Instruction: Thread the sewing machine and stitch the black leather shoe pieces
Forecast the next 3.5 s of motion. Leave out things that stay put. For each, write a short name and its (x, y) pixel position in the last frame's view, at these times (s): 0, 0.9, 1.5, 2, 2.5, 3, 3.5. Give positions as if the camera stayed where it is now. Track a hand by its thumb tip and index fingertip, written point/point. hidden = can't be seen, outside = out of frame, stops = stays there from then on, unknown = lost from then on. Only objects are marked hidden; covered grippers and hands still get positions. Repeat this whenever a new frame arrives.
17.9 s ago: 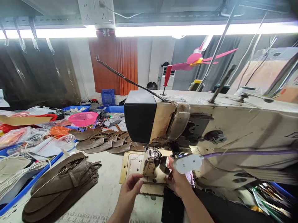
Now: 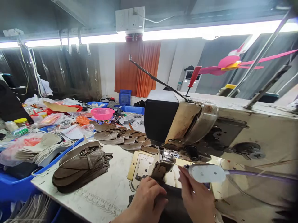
black leather shoe piece: (171, 198) (171, 198) (171, 198) (171, 198) (169, 200) (168, 195) (149, 197)
left hand: (162, 201)/(165, 196) (159, 159)/(159, 160) (160, 165)/(161, 168) (158, 191)/(151, 179) (165, 222)/(162, 192) (152, 182)/(149, 186) (145, 216)/(146, 200)
right hand: (175, 168)/(176, 163) (166, 174)/(166, 173) (150, 196)/(151, 200) (166, 215)/(160, 201) (174, 217)/(170, 212) (166, 213)/(165, 203) (161, 209)/(157, 201)

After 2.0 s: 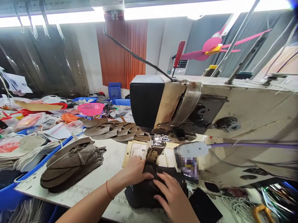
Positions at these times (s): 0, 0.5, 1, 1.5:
black leather shoe piece: (154, 177) (158, 179) (156, 175) (134, 181)
left hand: (151, 173)/(145, 164) (159, 198)/(155, 173) (145, 166)/(143, 171) (140, 197)/(141, 183)
right hand: (160, 191)/(153, 181) (167, 192)/(163, 188) (160, 190)/(158, 182) (154, 188)/(150, 182)

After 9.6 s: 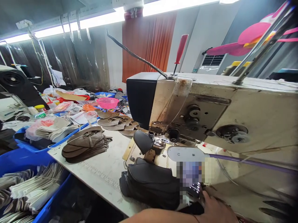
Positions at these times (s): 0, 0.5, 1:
black leather shoe piece: (143, 141) (143, 141) (146, 149)

